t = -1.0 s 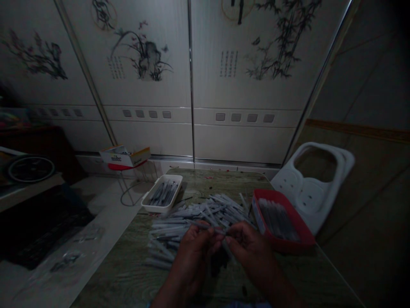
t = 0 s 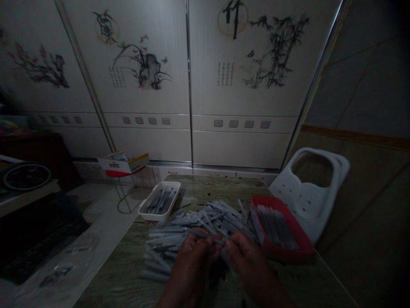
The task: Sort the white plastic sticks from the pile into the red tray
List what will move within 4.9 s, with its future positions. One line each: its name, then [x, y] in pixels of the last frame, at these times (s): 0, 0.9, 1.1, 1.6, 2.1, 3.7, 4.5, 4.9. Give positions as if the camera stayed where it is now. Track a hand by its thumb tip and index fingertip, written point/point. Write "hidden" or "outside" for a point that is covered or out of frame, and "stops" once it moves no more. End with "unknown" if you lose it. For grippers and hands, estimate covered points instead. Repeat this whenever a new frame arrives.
translucent white pen barrel: [206, 237] [205, 236] [206, 236] [205, 237] [209, 239] [216, 238] [258, 222] [259, 222]
left hand: [212, 238]/[206, 236] [209, 234]/[207, 235] [209, 235]/[208, 236] [210, 237]/[209, 234] [211, 238]/[211, 236] [209, 235]/[217, 236] [222, 274]/[228, 275] [225, 277]/[230, 279]
right hand: [227, 242]/[228, 255] [225, 242]/[228, 254] [225, 241]/[229, 261] [227, 240]/[229, 260] [231, 238]/[232, 259] [232, 234]/[229, 253] [254, 227]/[253, 240] [255, 228]/[253, 240]

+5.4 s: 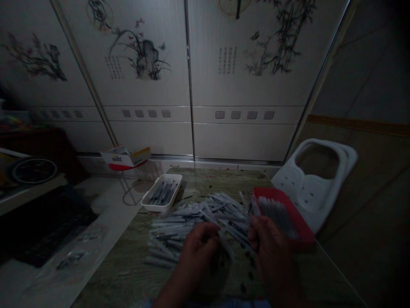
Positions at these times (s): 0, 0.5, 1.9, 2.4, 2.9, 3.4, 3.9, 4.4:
translucent white pen barrel: [257, 211] [254, 214] [257, 213] [256, 213] [219, 225] [219, 222] [216, 228] [211, 230]
left hand: [218, 239]/[219, 234] [200, 221]/[199, 215] [197, 241]/[200, 239] [198, 232]/[203, 224] [191, 220]/[190, 212] [195, 223]/[193, 214] [196, 222]/[195, 215] [201, 220]/[201, 215]
right hand: [255, 218]/[254, 232] [247, 221]/[247, 233] [249, 220]/[249, 232] [250, 220]/[249, 231] [243, 222]/[242, 233] [241, 222]/[240, 231] [229, 231]/[229, 238] [218, 240]/[213, 239]

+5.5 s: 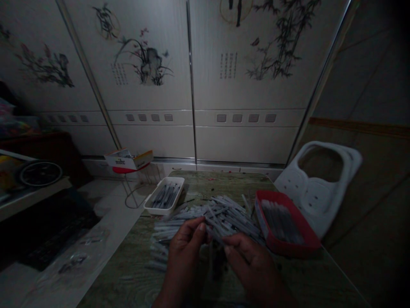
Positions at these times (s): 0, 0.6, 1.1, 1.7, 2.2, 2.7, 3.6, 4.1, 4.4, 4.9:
translucent white pen barrel: [217, 235] [209, 234] [222, 229] [287, 220] hidden hidden hidden hidden hidden hidden
translucent white pen barrel: [211, 258] [211, 258] [211, 258] [211, 258] [211, 258] [211, 258] [214, 247] [196, 227] stops
left hand: [204, 226]/[205, 220] [200, 221]/[199, 216] [207, 220]/[196, 206] [201, 220]/[199, 214] [188, 216]/[187, 212] [188, 218]/[188, 214] [209, 231]/[210, 231] [200, 223]/[200, 235] stops
right hand: [224, 246]/[219, 245] [221, 243]/[213, 242] [237, 240]/[236, 246] [294, 223]/[292, 224] [283, 223]/[280, 224] [223, 275]/[224, 281] [220, 266]/[221, 277] [247, 242]/[245, 232] [244, 247]/[241, 237] [247, 243]/[242, 238]

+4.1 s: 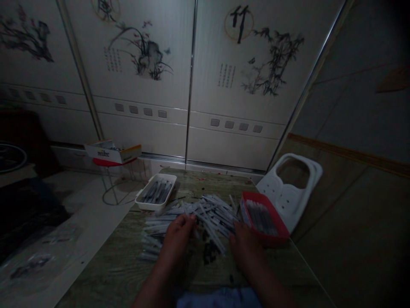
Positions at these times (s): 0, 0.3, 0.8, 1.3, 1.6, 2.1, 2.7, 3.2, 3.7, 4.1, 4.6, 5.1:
translucent white pen barrel: [191, 220] [190, 220] [190, 220] [192, 222] [190, 225] [187, 224] [188, 223] [188, 222] [200, 226] [199, 224] [182, 214] [190, 217]
thin dark pen refill: hidden hidden hidden hidden hidden hidden [219, 249] [209, 239] [208, 229] hidden hidden hidden
left hand: [196, 216]/[195, 227] [196, 215]/[195, 226] [196, 215]/[196, 227] [198, 217]/[197, 228] [195, 215]/[195, 222] [189, 214]/[190, 217] [188, 215]/[191, 216] [190, 215]/[191, 218] [203, 220]/[203, 223] [199, 219]/[199, 221] [180, 212]/[183, 211] [189, 214]/[190, 214]
right hand: [234, 235]/[232, 226] [231, 239]/[228, 231] [235, 235]/[229, 232] [240, 254]/[240, 256] [240, 251]/[240, 253] [257, 262]/[258, 266] [230, 260]/[231, 268] [223, 250]/[225, 259] [216, 237]/[213, 234] [218, 233]/[215, 228] [221, 259]/[217, 260] [217, 251]/[216, 251]

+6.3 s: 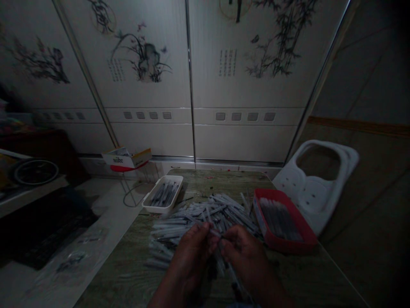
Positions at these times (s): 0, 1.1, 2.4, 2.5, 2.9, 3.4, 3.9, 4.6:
right hand: [223, 241]/[224, 244] [230, 232]/[228, 252] [226, 232]/[227, 244] [227, 231]/[227, 247] [226, 233]/[227, 245] [230, 233]/[227, 252] [232, 234]/[233, 252] [233, 233]/[230, 246]

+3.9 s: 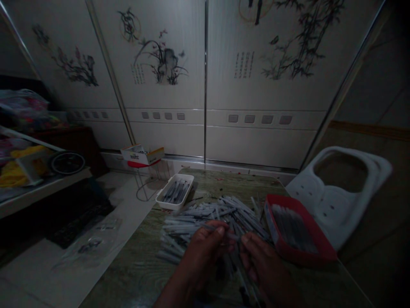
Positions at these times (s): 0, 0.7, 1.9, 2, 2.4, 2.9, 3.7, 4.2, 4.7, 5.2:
translucent white pen barrel: [223, 233] [225, 233] [264, 228] [264, 227] [266, 224] [264, 223] [232, 225] [232, 227] [223, 235] [226, 236]
left hand: [223, 228]/[226, 229] [222, 226]/[224, 231] [201, 225]/[202, 223] [202, 230]/[204, 230] [204, 243]/[206, 244] [214, 228]/[213, 228] [206, 219]/[204, 217] [207, 220]/[204, 220] [211, 221]/[209, 214] [216, 223]/[216, 217]
right hand: [243, 237]/[243, 255] [244, 235]/[240, 248] [262, 230]/[260, 238] [262, 230]/[260, 238] [262, 229]/[259, 234] [262, 229]/[260, 237] [259, 231]/[257, 243] [254, 231]/[253, 245] [233, 247]/[230, 245] [233, 246]/[226, 246]

